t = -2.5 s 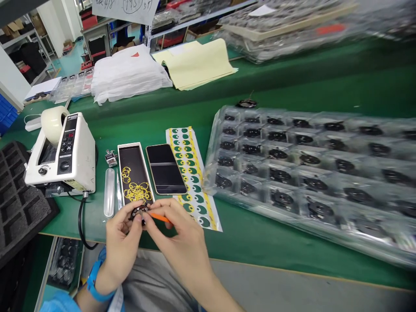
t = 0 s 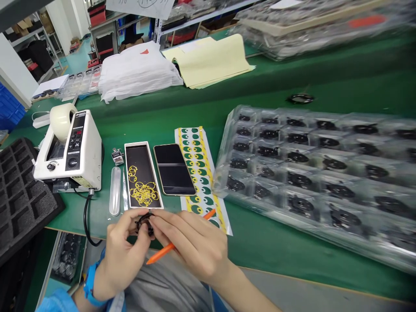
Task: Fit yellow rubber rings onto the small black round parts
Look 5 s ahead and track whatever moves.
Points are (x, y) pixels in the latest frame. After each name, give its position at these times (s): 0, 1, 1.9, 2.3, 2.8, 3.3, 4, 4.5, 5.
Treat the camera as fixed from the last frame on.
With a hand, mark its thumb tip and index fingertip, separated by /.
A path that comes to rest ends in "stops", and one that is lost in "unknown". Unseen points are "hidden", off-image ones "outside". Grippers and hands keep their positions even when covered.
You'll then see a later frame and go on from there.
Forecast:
small black round part: (146, 224) (144, 223) (139, 228) (145, 228) (152, 220) (159, 224) (146, 224) (153, 227) (161, 230)
orange plastic stick tool: (181, 238) (177, 239) (179, 247) (182, 240) (191, 240) (185, 237) (177, 238) (188, 240) (200, 242)
left hand: (144, 224)/(150, 213) (144, 223)/(150, 213) (152, 229)/(139, 227) (157, 229)/(144, 227) (161, 219)/(155, 227) (171, 222)/(162, 234) (140, 227)/(155, 213) (59, 189)/(68, 195) (91, 202)/(94, 218)
right hand: (157, 224)/(150, 220) (153, 221)/(149, 220) (155, 226)/(152, 238) (158, 222)/(167, 246) (167, 221)/(169, 244) (165, 221)/(179, 239) (155, 225)/(149, 236) unknown

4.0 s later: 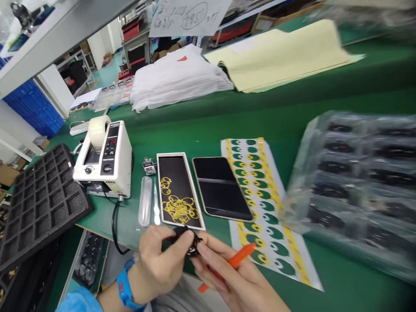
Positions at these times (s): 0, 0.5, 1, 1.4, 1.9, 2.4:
small black round part: (184, 241) (193, 246) (204, 252) (216, 257) (217, 259) (217, 253)
orange plastic stick tool: (226, 267) (243, 273) (262, 279) (266, 273) (265, 273) (274, 276)
piece of clear tape: hidden hidden (120, 204) (206, 261) (212, 264) (217, 267)
left hand: (175, 243)/(197, 231) (94, 190)/(99, 197) (126, 207)/(128, 222) (206, 252)/(196, 266) (204, 251)/(192, 267) (194, 239)/(184, 246)

